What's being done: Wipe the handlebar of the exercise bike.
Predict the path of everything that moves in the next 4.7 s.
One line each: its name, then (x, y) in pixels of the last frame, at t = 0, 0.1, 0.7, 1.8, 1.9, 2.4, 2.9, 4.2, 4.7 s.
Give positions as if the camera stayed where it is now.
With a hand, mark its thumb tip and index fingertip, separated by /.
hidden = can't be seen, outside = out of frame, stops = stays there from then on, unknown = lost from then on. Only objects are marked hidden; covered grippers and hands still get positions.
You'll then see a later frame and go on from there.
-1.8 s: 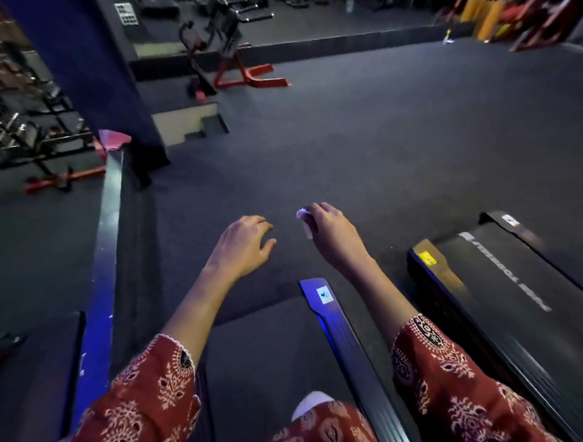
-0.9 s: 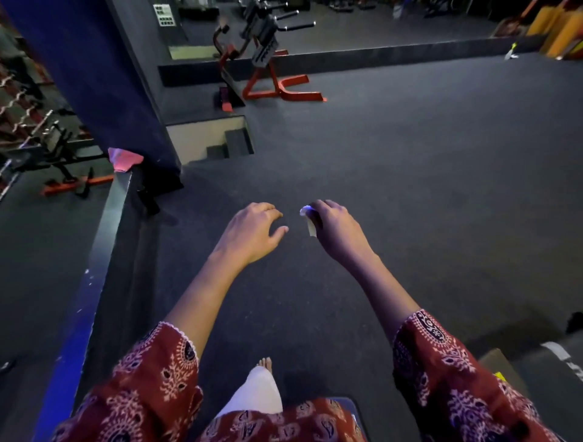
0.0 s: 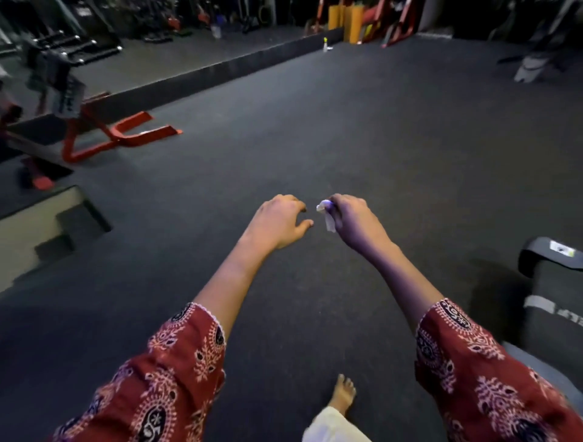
white cleaning wipe: (326, 211) (362, 174) (441, 87) (533, 31) (540, 22) (559, 17) (581, 5) outside outside
left hand: (317, 215)/(310, 203) (351, 184)/(344, 174) (429, 93)/(427, 90) (525, 32)/(525, 31) (532, 26)/(532, 25) (551, 18)/(551, 18) (573, 10)/(572, 10) outside outside
right hand: (331, 199)/(332, 205) (364, 166)/(363, 172) (443, 80)/(437, 88) (538, 23)/(532, 28) (544, 17)/(538, 22) (565, 9)/(560, 14) outside/(580, 5) outside outside

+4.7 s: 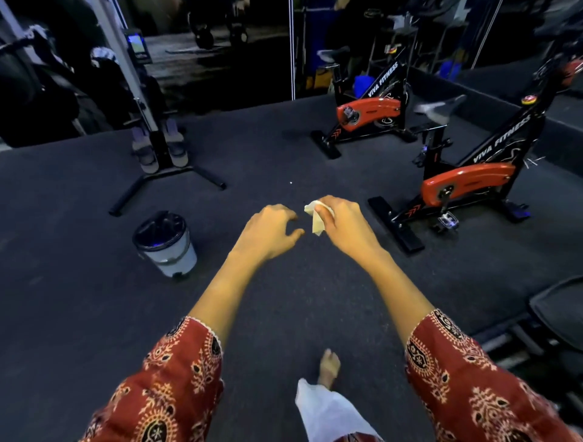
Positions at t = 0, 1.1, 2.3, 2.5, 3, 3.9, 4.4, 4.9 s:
white cleaning wipe: (316, 216) (336, 70) (412, 33) (429, 34) (489, 25) outside outside outside
left hand: (302, 230)/(297, 216) (328, 71)/(327, 70) (408, 40)/(410, 41) (425, 38)/(429, 38) (481, 26)/(487, 26) (553, 6)/(564, 4) (579, 3)/outside (580, 4)/outside
right hand: (318, 205)/(309, 212) (337, 62)/(336, 69) (416, 32)/(412, 33) (434, 32)/(429, 32) (491, 22)/(489, 26) outside (580, 3)/outside (573, 9)/outside

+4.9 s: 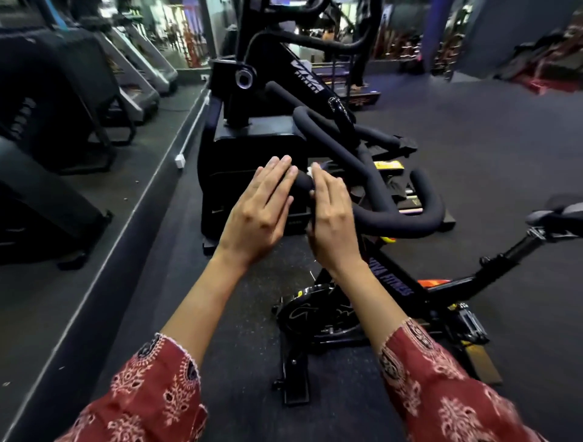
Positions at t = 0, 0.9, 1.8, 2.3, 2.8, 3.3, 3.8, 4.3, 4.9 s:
white cleaning wipe: (311, 171) (367, 210) (412, 217) (427, 217) (424, 221) (427, 223) (428, 205) (427, 196) (421, 178)
left hand: (284, 192)/(286, 164) (325, 201)/(318, 178) (392, 226)/(377, 205) (404, 222)/(384, 204) (405, 222)/(382, 206) (405, 222)/(381, 209) (412, 210)/(380, 207) (431, 209)/(404, 208) (437, 204)/(406, 218)
right hand: (316, 195)/(319, 168) (375, 231)/(373, 203) (418, 224)/(409, 208) (436, 208)/(419, 200) (432, 216)/(415, 209) (436, 209)/(417, 204) (434, 190)/(411, 192) (432, 186)/(410, 185) (430, 198)/(423, 183)

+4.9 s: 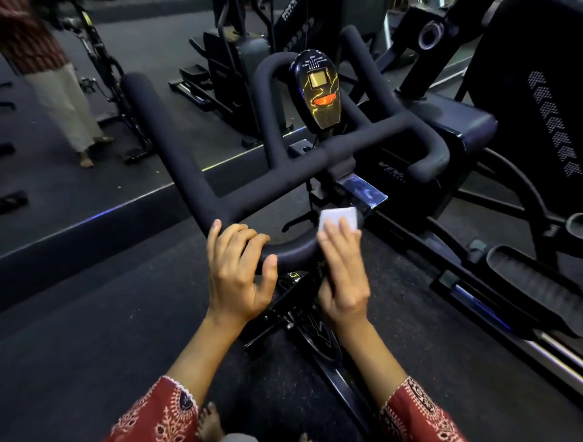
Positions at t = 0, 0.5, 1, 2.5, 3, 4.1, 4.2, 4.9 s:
white cleaning wipe: (337, 220) (301, 234) (331, 221) (302, 239) (285, 249) (226, 234) (212, 202) (189, 177)
left hand: (267, 244)/(259, 237) (266, 245)/(259, 236) (265, 246)/(259, 236) (266, 248)/(261, 235) (253, 257)/(243, 219) (191, 201)/(198, 171) (183, 194)/(189, 165) (154, 147)/(157, 117)
right hand: (331, 256)/(325, 226) (311, 242)/(307, 216) (319, 235)/(319, 211) (296, 251)/(297, 223) (282, 260)/(285, 227) (216, 235)/(224, 215) (196, 215)/(207, 196) (186, 188)/(195, 165)

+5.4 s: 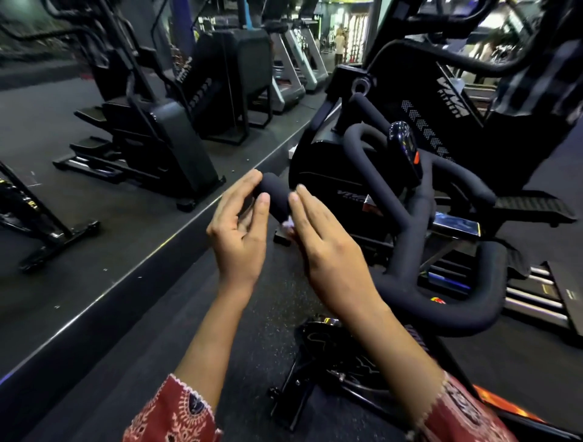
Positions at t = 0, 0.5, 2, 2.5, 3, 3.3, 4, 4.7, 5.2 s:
white cleaning wipe: (290, 224) (306, 236) (395, 248) (406, 231) (414, 218) (427, 182) (423, 181) (425, 185) (435, 178)
left hand: (260, 195)/(252, 171) (279, 209)/(252, 180) (419, 265)/(392, 257) (433, 251)/(401, 232) (427, 240)/(403, 215) (418, 243)/(403, 216) (418, 242)/(400, 218) (415, 245)/(408, 211) (431, 239)/(409, 211)
right hand: (296, 232)/(300, 200) (319, 253)/(323, 218) (420, 257)/(393, 252) (424, 233)/(398, 226) (424, 217)/(405, 206) (434, 189)/(421, 172) (434, 205)/(421, 187) (432, 193)/(420, 178) (443, 185)/(427, 174)

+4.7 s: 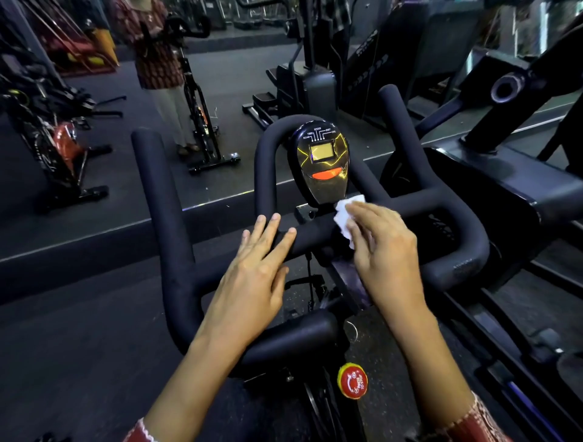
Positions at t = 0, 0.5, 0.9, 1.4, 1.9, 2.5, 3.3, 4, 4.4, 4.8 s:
white cleaning wipe: (347, 215) (364, 214) (432, 240) (466, 256) (452, 262) (453, 206) (442, 189) (396, 152) (423, 139) (392, 106)
left hand: (280, 268)/(286, 228) (291, 271)/(290, 229) (370, 271)/(369, 239) (454, 283)/(438, 253) (459, 277)/(448, 252) (438, 217)/(427, 193) (431, 202)/(426, 181) (378, 193)/(360, 177) (394, 150)/(376, 146) (398, 101)/(381, 88)
right hand: (347, 228)/(348, 205) (365, 225)/(361, 204) (445, 247)/(433, 224) (460, 274)/(450, 248) (462, 270)/(443, 245) (457, 216)/(448, 192) (447, 195)/(438, 179) (400, 147)/(393, 126) (431, 129)/(427, 111) (396, 108)/(392, 91)

